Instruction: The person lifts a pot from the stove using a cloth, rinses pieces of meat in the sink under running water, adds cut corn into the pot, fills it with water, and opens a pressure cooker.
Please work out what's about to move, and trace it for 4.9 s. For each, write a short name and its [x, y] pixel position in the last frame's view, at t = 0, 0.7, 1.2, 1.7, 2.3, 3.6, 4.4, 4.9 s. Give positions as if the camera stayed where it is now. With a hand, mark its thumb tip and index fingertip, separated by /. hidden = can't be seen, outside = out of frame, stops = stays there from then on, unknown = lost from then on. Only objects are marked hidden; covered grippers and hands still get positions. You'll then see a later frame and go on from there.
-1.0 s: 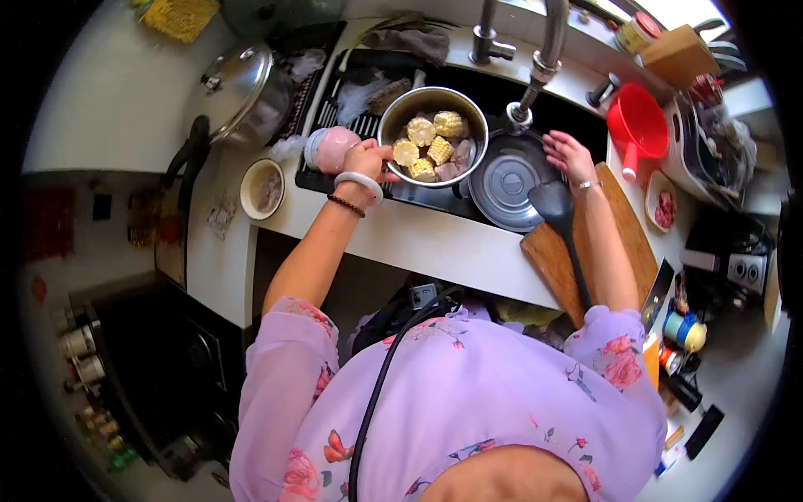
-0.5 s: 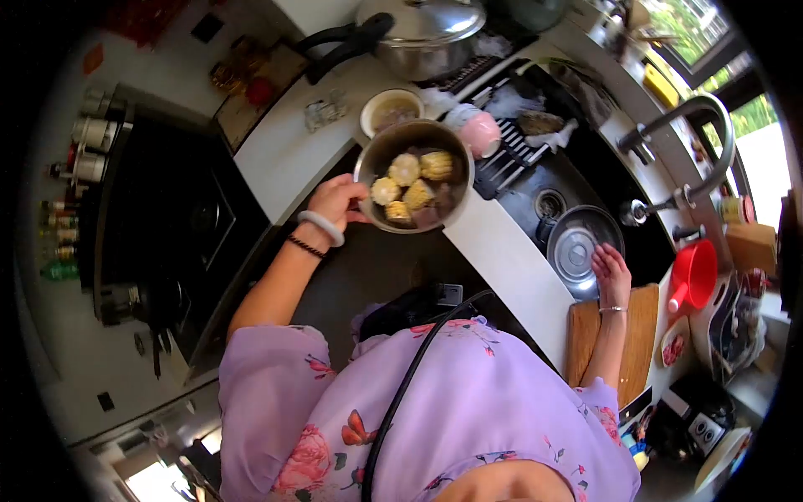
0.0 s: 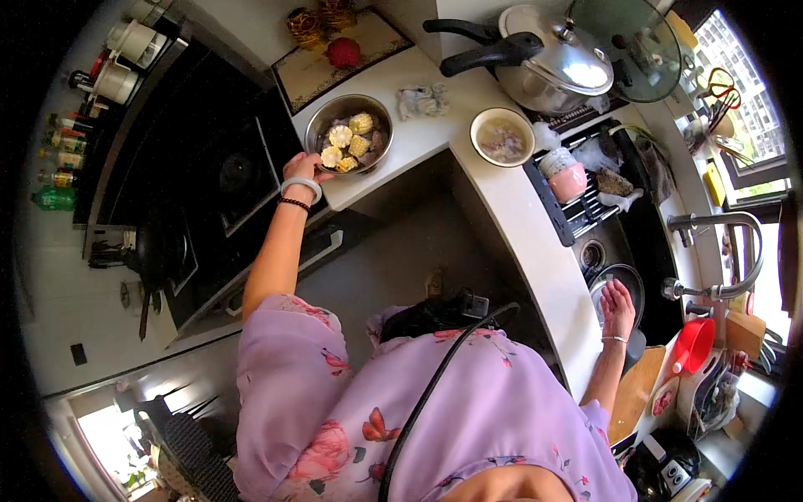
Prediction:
pressure cooker lid with black handle: [556, 50] [556, 50] [556, 50] [561, 50] [604, 38] [636, 165] [633, 163] [628, 159]
steel pressure cooker pot: [542, 82] [542, 82] [542, 82] [548, 84] [541, 60] [366, 144] [160, 213] [172, 197]
left hand: [317, 156]/[315, 154] [347, 154]/[343, 155] [477, 57]/[471, 62] [486, 65]/[476, 47] [499, 64]/[475, 57] [295, 226]/[305, 227] [168, 222]/[175, 217] [183, 195]/[190, 188]
right hand: [618, 289]/[616, 280] [590, 269]/[584, 263] [498, 63]/[491, 73] [508, 62]/[508, 66] [566, 58]/[565, 68] [622, 243]/[623, 257] [613, 236]/[613, 253] [606, 224]/[606, 238]

